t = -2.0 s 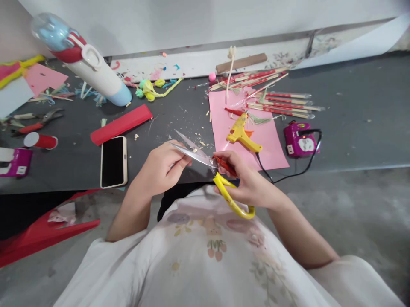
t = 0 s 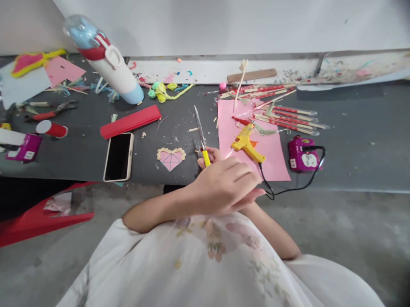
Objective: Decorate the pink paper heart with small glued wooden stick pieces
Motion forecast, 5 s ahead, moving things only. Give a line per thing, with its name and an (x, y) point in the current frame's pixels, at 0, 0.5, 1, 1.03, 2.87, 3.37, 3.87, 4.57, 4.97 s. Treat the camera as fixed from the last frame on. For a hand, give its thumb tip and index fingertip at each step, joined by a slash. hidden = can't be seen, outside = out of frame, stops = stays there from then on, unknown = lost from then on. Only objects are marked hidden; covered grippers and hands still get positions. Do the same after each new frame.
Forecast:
scissors with yellow and red handles: hidden (213, 168) (216, 172) (216, 172) (204, 145) (204, 146) (205, 146) (217, 169) (220, 171)
left hand: (256, 190)/(250, 183) (189, 155)/(189, 157) (187, 160)/(192, 167) (187, 160)/(192, 168) (242, 162)/(239, 168) unknown

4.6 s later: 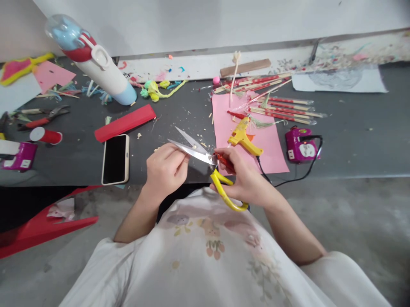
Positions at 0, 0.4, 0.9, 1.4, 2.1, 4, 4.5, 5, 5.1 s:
scissors with yellow and red handles: (214, 165) (216, 167) (215, 169) (212, 164) (197, 147) (199, 149) (199, 148) (240, 158) (250, 160)
short wooden stick piece: hidden hidden hidden hidden (184, 129) (185, 130) (186, 130) (234, 133) (244, 134)
left hand: (185, 153)/(189, 162) (192, 156)/(192, 164) (192, 159)/(192, 168) (189, 151)/(191, 157) (237, 168)/(241, 173) (243, 167)/(247, 168) (246, 172)/(249, 174) (255, 228)/(249, 223) (238, 219)/(240, 216)
right hand: (211, 187)/(214, 155) (210, 199)/(215, 155) (208, 199)/(213, 156) (206, 181)/(211, 157) (195, 155)/(191, 145) (186, 169)/(184, 146) (196, 163)/(193, 149) unknown

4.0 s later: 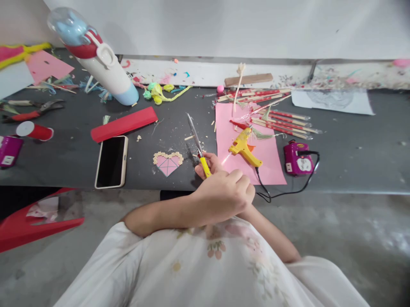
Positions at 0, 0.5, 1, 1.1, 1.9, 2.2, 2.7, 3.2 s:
scissors with yellow and red handles: (201, 156) (202, 157) (244, 170) (254, 174) (291, 206) (289, 207) (284, 206) (243, 195)
short wooden stick piece: (190, 137) (191, 139) (240, 146) (250, 147) (291, 182) (288, 183) (282, 183) (233, 171)
left hand: (243, 177)/(247, 178) (247, 183)/(249, 185) (260, 246)/(254, 240) (242, 235)/(245, 233) (187, 223)/(193, 226) (194, 220)/(196, 221) (197, 216)/(196, 216) (177, 205)/(177, 208)
right hand: (189, 177)/(187, 153) (200, 174)/(197, 158) unknown

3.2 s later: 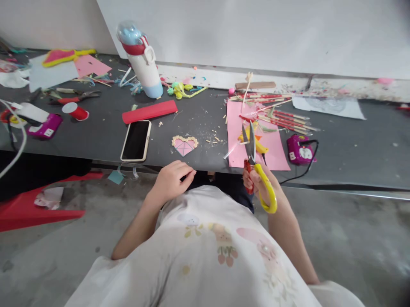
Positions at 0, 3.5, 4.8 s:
scissors with yellow and red handles: (253, 163) (211, 139) (218, 142)
short wooden stick piece: (245, 142) (199, 114) hidden
left hand: (194, 172)/(192, 177) (210, 117)/(215, 114) (199, 130)/(198, 141)
right hand: (250, 170)/(248, 169) (204, 143)/(207, 129) (209, 168)/(217, 135)

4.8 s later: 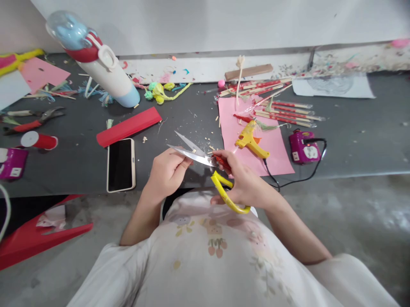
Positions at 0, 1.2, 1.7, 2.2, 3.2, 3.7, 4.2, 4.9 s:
scissors with yellow and red handles: (214, 166) (202, 149) (203, 148) (208, 162) (214, 166) (215, 169) (214, 170) (208, 152)
left hand: (190, 158)/(191, 168) (242, 175)/(238, 177) (241, 175)/(238, 177) (201, 156)/(203, 153) (191, 157)/(187, 168) (195, 159)/(191, 174) (190, 160)/(189, 174) (214, 165)/(217, 161)

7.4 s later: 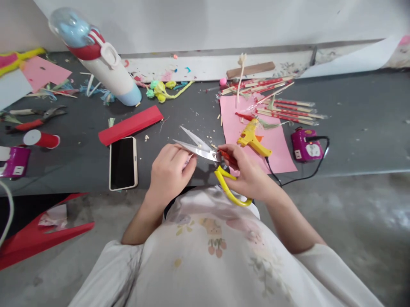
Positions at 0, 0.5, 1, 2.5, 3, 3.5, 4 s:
scissors with yellow and red handles: (219, 162) (221, 165) (223, 166) (215, 146) (216, 154) (212, 167) (218, 164)
short wooden stick piece: hidden hidden hidden hidden (204, 137) (202, 146) (202, 149)
left hand: (191, 156)/(192, 159) (194, 158)/(197, 163) (197, 159)/(198, 168) (214, 165)/(209, 179) (193, 144)/(192, 140) (195, 153)/(197, 157) (200, 153)/(197, 162)
right hand: (219, 176)/(218, 151) (214, 189)/(219, 153) (217, 197)/(219, 153) (227, 153)/(225, 141) (215, 178)/(215, 150) (213, 194)/(212, 159) (216, 183)/(208, 166)

